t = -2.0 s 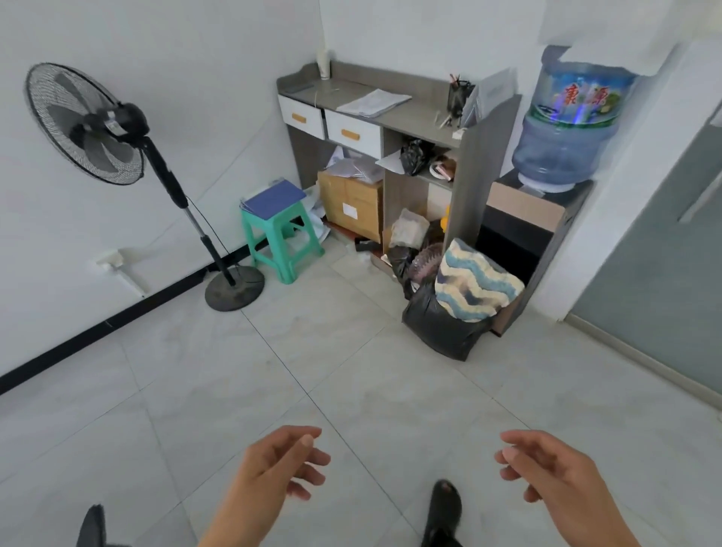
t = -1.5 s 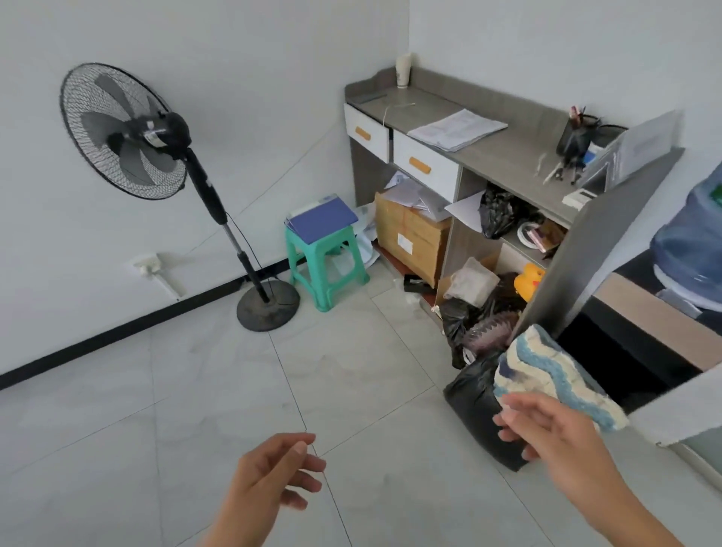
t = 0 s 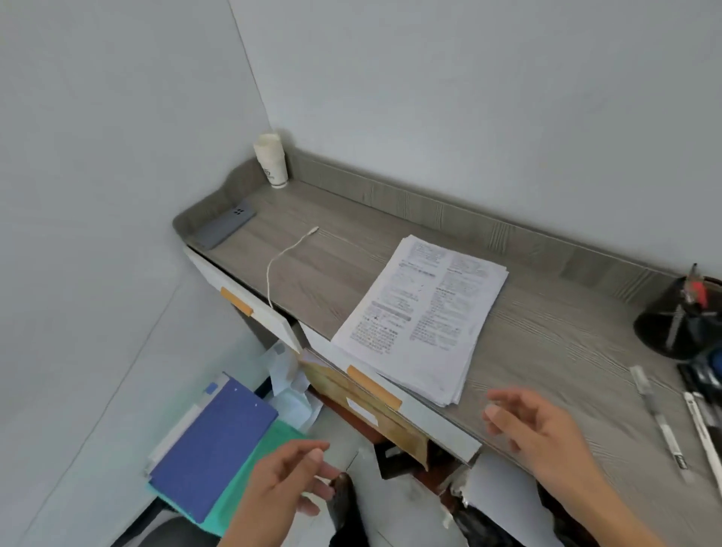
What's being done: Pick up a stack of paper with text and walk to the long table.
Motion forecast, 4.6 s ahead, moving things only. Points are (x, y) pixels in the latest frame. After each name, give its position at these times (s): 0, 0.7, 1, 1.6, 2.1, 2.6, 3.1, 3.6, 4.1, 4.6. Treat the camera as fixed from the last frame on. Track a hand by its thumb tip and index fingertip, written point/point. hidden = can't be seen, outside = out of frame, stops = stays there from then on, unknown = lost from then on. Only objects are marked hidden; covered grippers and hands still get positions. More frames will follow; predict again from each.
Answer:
stack of printed paper: (423, 316) (414, 309) (414, 305) (434, 191) (446, 232) (435, 235) (353, 280) (265, 385) outside hidden
left hand: (316, 454)/(331, 451) (378, 302)/(381, 299) (378, 304)/(381, 304) (386, 197)/(394, 185) (407, 246)/(412, 227) (402, 230)/(407, 226) (320, 270)/(328, 266) (212, 395)/(220, 393) outside unknown
right hand: (488, 412)/(484, 401) (454, 306)/(461, 301) (440, 292)/(439, 290) (463, 211)/(457, 196) (451, 265)/(462, 243) (450, 260)/(448, 248) (378, 279)/(377, 279) (292, 361)/(287, 362) outside unknown

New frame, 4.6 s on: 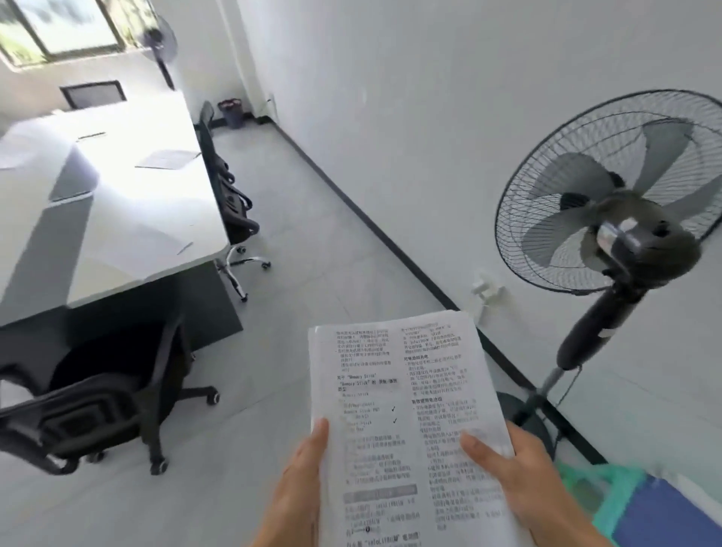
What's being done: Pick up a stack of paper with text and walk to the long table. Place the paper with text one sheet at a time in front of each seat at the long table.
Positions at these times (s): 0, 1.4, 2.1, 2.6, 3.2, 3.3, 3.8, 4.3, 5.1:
stack of printed paper: (412, 440) (93, 257) (21, 248) outside outside outside (95, 196) (213, 158) (217, 132)
paper with two-column text: hidden (161, 249) (121, 255) (48, 263) (58, 281) stops
left hand: (332, 416)/(351, 434) (57, 250)/(79, 259) (2, 241)/(19, 248) outside outside outside (53, 187)/(66, 196) (175, 153)/(192, 165) (206, 120)/(216, 125)
right hand: (462, 439)/(454, 426) (159, 218)/(156, 223) (111, 215)/(110, 219) (52, 240)/(52, 239) (56, 250)/(71, 243) (49, 242)/(61, 246) (124, 184)/(131, 194) (239, 145)/(239, 150) (256, 123)/(253, 129)

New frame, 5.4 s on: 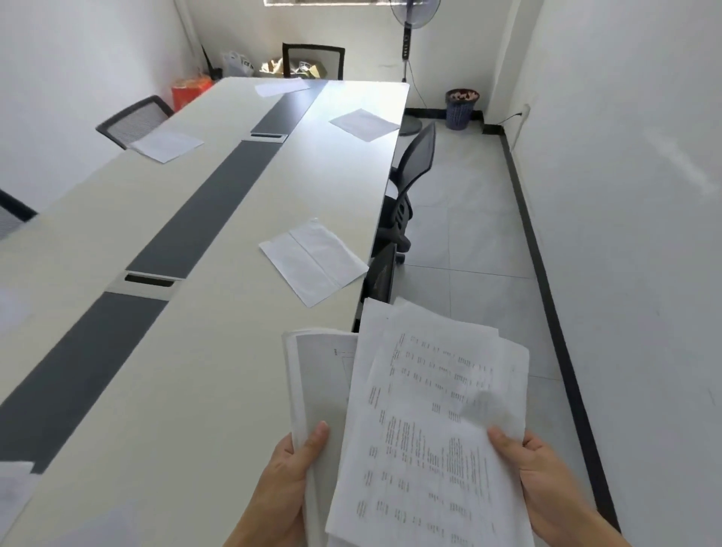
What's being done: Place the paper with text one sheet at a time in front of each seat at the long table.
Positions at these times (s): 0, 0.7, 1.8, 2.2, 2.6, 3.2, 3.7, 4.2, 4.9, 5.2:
stack of printed paper: (327, 417) (248, 393) (223, 311) (350, 264) (503, 238) (539, 173) (544, 112) (521, 74) (443, 45) (420, 51)
paper with printed table: (434, 434) (304, 295) (219, 365) stops
paper with technical diagram: hidden hidden hidden hidden hidden hidden hidden (538, 50) (476, 39) (452, 41)
left hand: (331, 431)/(351, 432) (197, 401)/(217, 400) (176, 317)/(192, 318) (305, 264)/(308, 277) (466, 236)/(473, 237) (511, 164)/(513, 171) (524, 87)/(513, 115) (508, 55)/(497, 84) (448, 42)/(451, 58) (425, 53)/(432, 63)
right hand: (487, 433)/(471, 430) (328, 254)/(323, 255) (260, 284)/(259, 307) (376, 231)/(376, 241) (537, 233)/(533, 223) (566, 174)/(566, 167) (568, 115)/(570, 109) (544, 69)/(546, 67) (487, 47)/(488, 51) (459, 51)/(459, 52)

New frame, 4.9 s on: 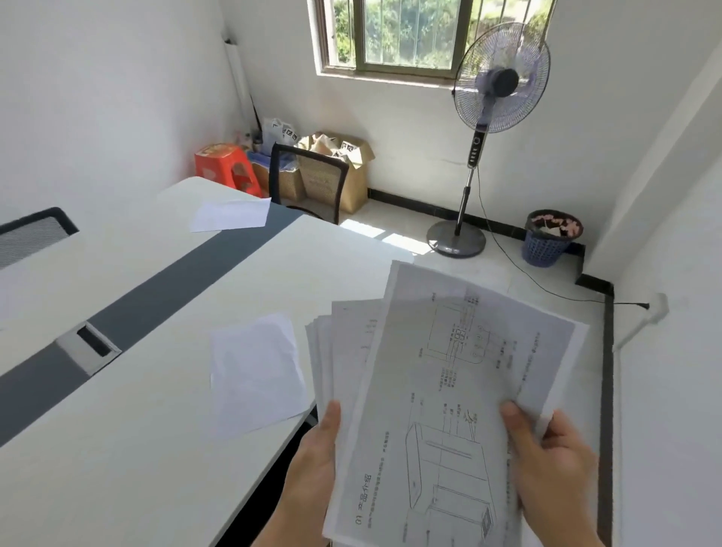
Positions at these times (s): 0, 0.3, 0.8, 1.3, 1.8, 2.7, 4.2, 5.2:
stack of printed paper: (344, 383) (306, 346) (243, 360) (137, 410) outside (64, 499) (484, 194) (417, 128)
paper with technical diagram: (451, 412) (405, 349) (332, 350) (265, 348) (170, 427) (170, 404) stops
paper with printed boxes: hidden hidden hidden hidden hidden hidden (502, 157) (427, 97)
left hand: (343, 402)/(372, 413) (301, 371)/(333, 383) (260, 367)/(281, 372) (173, 417)/(196, 405) outside (24, 534)/(58, 512) (461, 176)/(468, 188) (404, 124)/(401, 135)
right hand: (506, 406)/(508, 416) (440, 342)/(439, 348) (357, 320)/(353, 322) (289, 324)/(281, 328) (196, 396)/(190, 392) (166, 422)/(172, 444) (513, 201)/(505, 206) (431, 124)/(428, 127)

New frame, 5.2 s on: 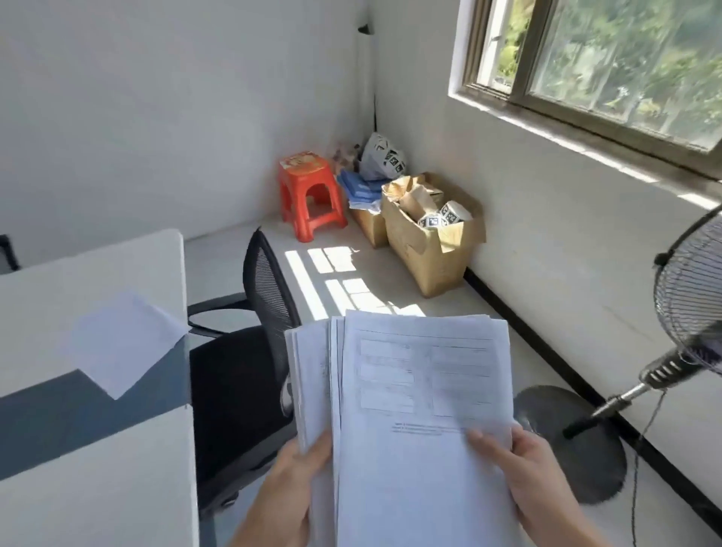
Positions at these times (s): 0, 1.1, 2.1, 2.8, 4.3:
stack of printed paper: (406, 434) (265, 232) (184, 439) (153, 354) (180, 126)
paper with printed boxes: (426, 434) (275, 238) (87, 410) (63, 411) (63, 411)
left hand: (345, 432)/(353, 425) (248, 243)/(235, 248) (181, 485)/(159, 498) (139, 385)/(118, 405) (171, 117)/(177, 124)
right hand: (468, 436)/(461, 428) (292, 211)/(286, 223) (110, 367)/(99, 373) (126, 317)/(137, 331) (217, 111)/(215, 114)

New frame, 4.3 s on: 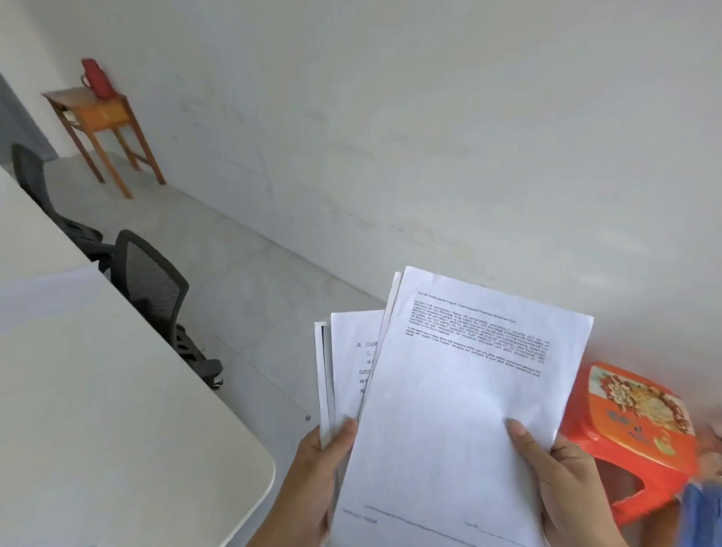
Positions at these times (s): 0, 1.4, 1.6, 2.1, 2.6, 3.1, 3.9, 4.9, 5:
stack of printed paper: (378, 423) (186, 224) (152, 233) (63, 233) (30, 283) (13, 314) (70, 207) (105, 135) (91, 127)
paper with one paragraph: (457, 412) (215, 178) (180, 182) (86, 191) (3, 280) (14, 317) (2, 223) hidden hidden
left hand: (359, 423)/(373, 418) (187, 211)/(188, 220) (155, 216)/(155, 228) (73, 228)/(72, 233) (23, 291)/(21, 288) (0, 321)/(2, 327) (28, 204)/(46, 216) (75, 130)/(87, 137) (61, 122)/(72, 127)
right hand: (508, 429)/(497, 428) (254, 203)/(247, 206) (218, 208)/(215, 212) (121, 212)/(114, 218) (29, 290)/(19, 297) (48, 327)/(41, 326) (80, 198)/(87, 202) (128, 131)/(126, 134) (116, 126)/(114, 129)

